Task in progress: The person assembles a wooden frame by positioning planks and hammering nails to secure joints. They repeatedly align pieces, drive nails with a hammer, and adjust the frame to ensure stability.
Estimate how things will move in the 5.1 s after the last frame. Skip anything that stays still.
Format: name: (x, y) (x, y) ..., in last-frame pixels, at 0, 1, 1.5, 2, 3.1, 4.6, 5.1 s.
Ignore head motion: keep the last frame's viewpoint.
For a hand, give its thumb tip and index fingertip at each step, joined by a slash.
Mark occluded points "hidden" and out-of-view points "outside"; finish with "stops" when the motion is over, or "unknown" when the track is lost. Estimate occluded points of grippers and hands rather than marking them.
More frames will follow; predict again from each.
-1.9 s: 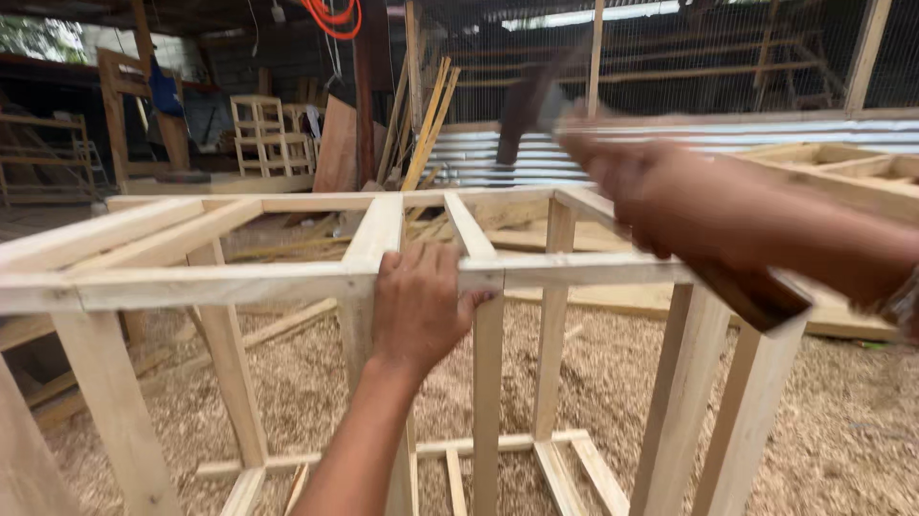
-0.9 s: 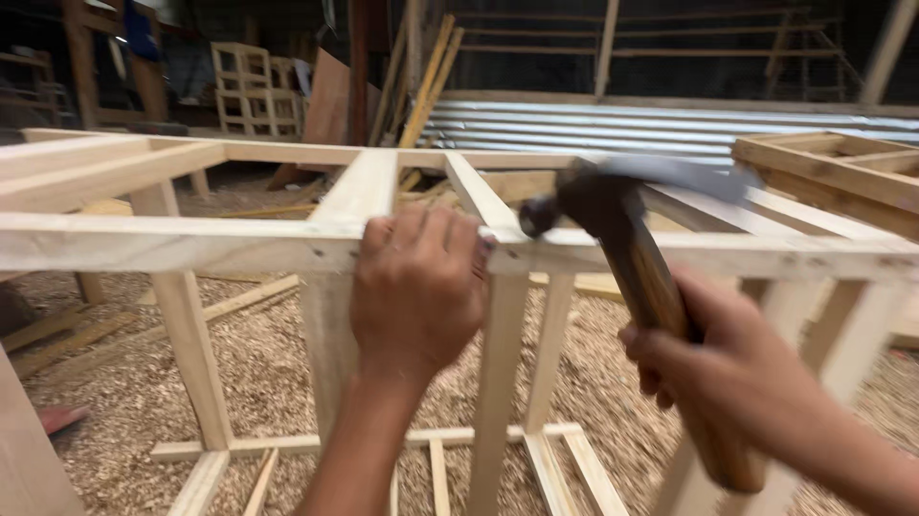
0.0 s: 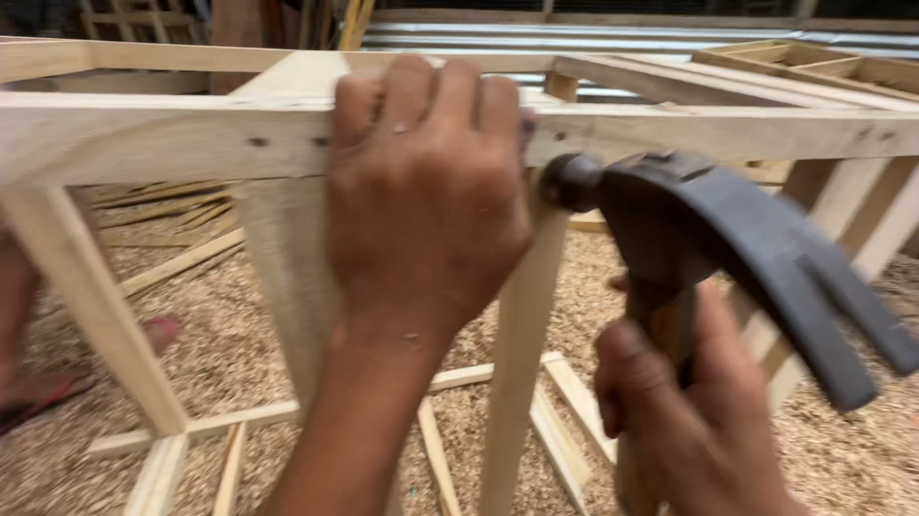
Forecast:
claw hammer with wooden handle: (675, 308) (622, 298) (609, 303) (596, 313) (756, 315) (572, 289) (592, 314)
left hand: (505, 105)/(483, 120) (452, 152)/(449, 92) (438, 178)/(447, 106) (420, 213)/(446, 142) (435, 214)/(443, 164) (504, 293)/(465, 237) (516, 298)/(513, 293)
right hand: (612, 326)/(613, 282) (580, 317)/(582, 321) (571, 315)/(591, 276) (558, 328)/(583, 277) (623, 261)/(638, 237) (545, 306)/(569, 268) (551, 305)/(573, 271)

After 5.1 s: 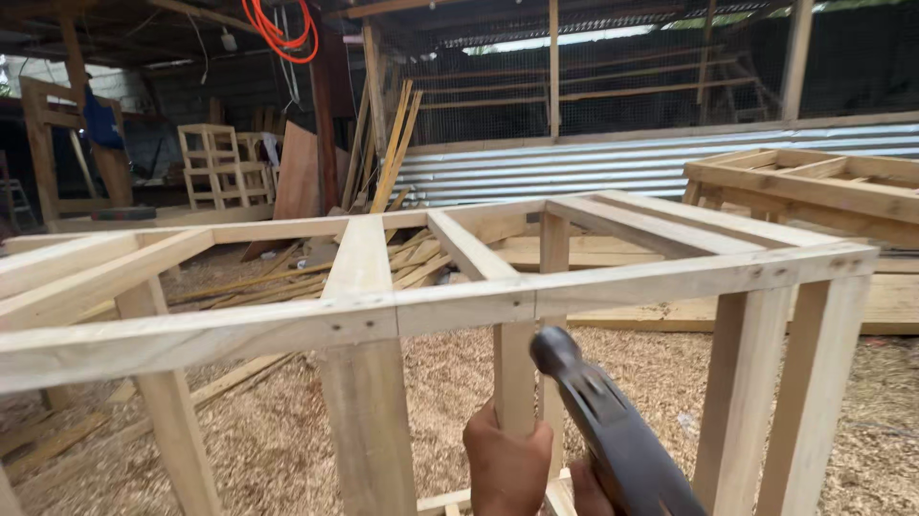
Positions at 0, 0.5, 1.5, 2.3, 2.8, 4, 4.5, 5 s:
claw hammer with wooden handle: (610, 444) (602, 479) (617, 484) outside outside outside stops
pale wooden box frame: (416, 373) (416, 373) (416, 373) (416, 373) (416, 373) (416, 373) (416, 373) outside
left hand: (539, 422)/(536, 417) (549, 398)/(552, 407) (565, 435)/(558, 433) outside outside outside outside (440, 398)/(380, 383)
right hand: (569, 435)/(587, 398) (562, 465)/(563, 435) (589, 483)/(583, 447) outside outside outside outside outside/(408, 497)

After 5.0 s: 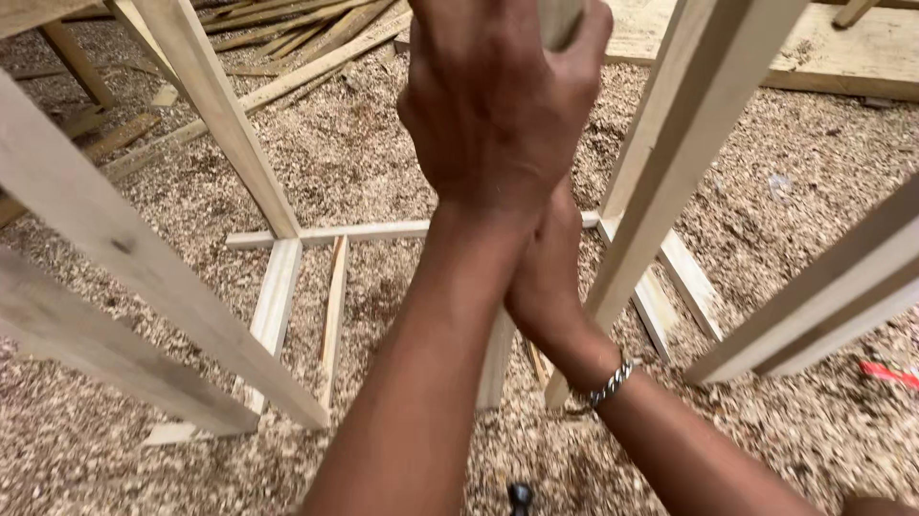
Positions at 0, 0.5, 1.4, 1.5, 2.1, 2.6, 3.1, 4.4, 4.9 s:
pale wooden box frame: (488, 186) (479, 128) (454, 5) (450, 15) outside (447, 49) (441, 52) (447, 60) (455, 64)
left hand: outside outside outside outside outside (472, 22)/outside (457, 36)/(423, 14) (466, 160)/(456, 111) (451, 179)/(470, 125)
right hand: (486, 191)/(501, 154) (486, 72)/(495, 66) (453, 53)/(475, 51) (454, 46)/(475, 47) outside/(470, 32) (483, 101)/(479, 139) (462, 72)/(458, 107) (491, 163)/(514, 161) (550, 169)/(539, 170)

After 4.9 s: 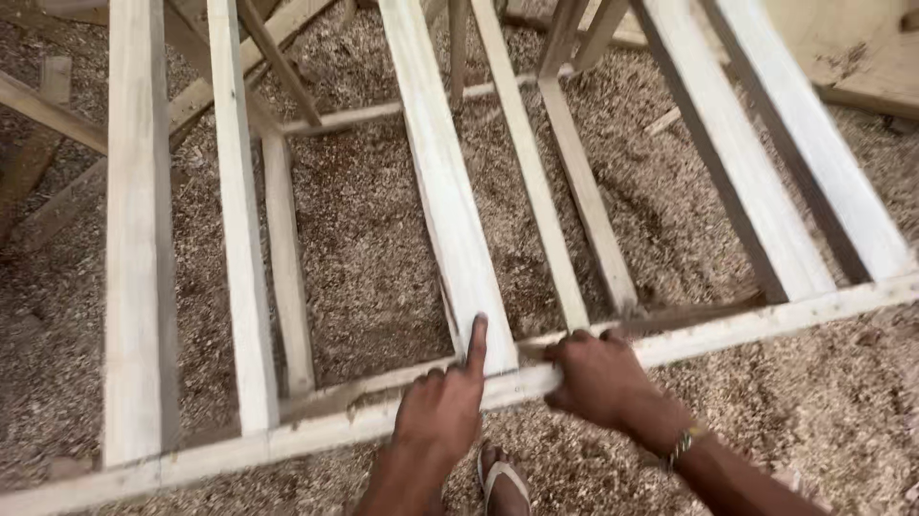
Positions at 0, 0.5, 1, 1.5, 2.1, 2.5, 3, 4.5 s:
pale wooden box frame: (452, 229) (442, 221) (435, 168) (404, 19) outside outside outside outside
left hand: (452, 405)/(469, 315) (474, 442)/(459, 352) (478, 339)/(451, 258) (406, 146)/(430, 79) outside outside outside outside
right hand: (550, 397)/(538, 369) (556, 438)/(549, 408) (563, 357)/(566, 333) (520, 144)/(532, 136) outside outside outside outside

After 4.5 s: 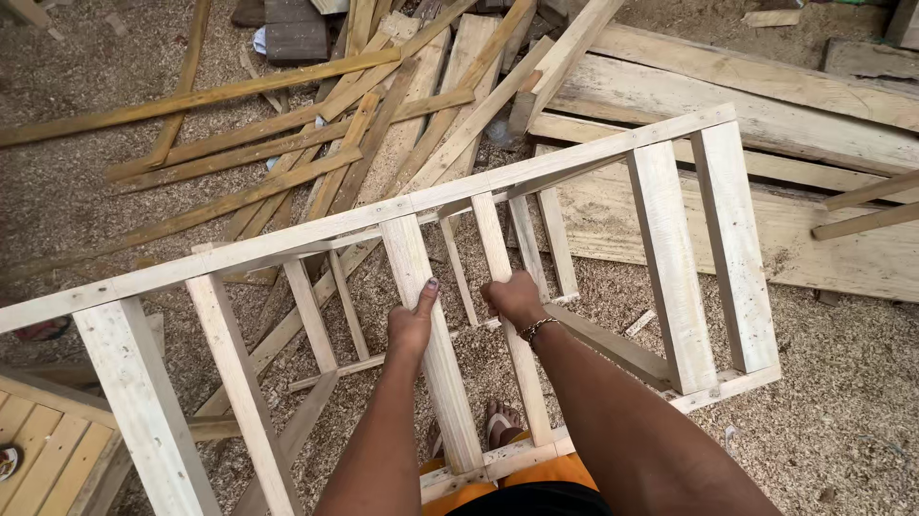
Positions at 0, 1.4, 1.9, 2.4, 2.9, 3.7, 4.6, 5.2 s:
pale wooden box frame: (431, 337) (514, 371) (581, 423) (624, 502) (637, 497) outside outside outside
left hand: (435, 281)/(428, 318) (581, 396)/(535, 394) (679, 505)/(612, 482) outside outside outside outside outside
right hand: (484, 291)/(488, 295) (607, 450)/(606, 454) outside outside outside outside outside outside

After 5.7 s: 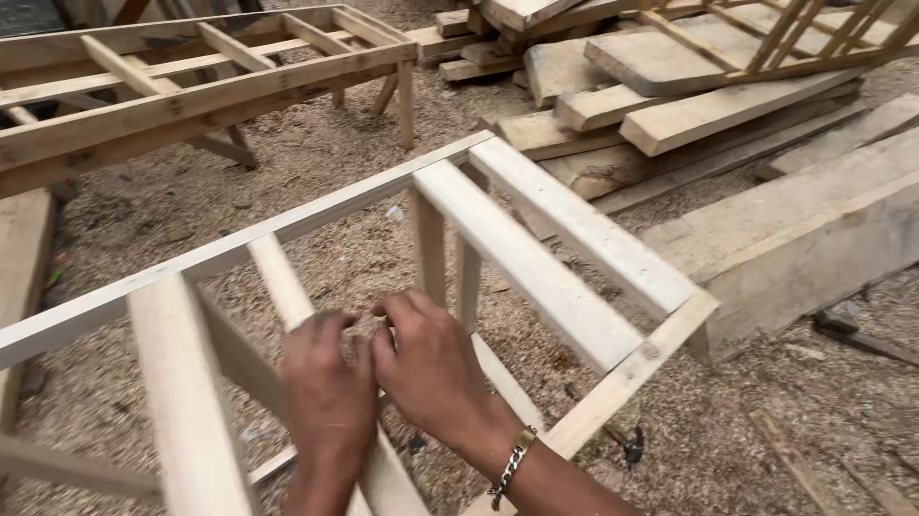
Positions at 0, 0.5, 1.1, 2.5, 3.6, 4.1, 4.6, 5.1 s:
claw hammer with wooden handle: (610, 430) (610, 430) (610, 430) (690, 362) (622, 80) (556, 27) (462, 28) (334, 66)
left hand: (357, 335)/(346, 313) (701, 242)/(692, 233) (674, 332)/(662, 320) (656, 358)/(654, 365) (604, 48)/(586, 56) (539, 8)/(526, 20) (446, 24)/(434, 43) (320, 71)/(314, 97)
right hand: (388, 329)/(389, 316) (721, 238)/(719, 229) (687, 331)/(692, 326) (706, 374)/(703, 363) (606, 89)/(599, 88) (537, 26)/(531, 26) (435, 10)/(427, 11) (283, 45)/(275, 49)

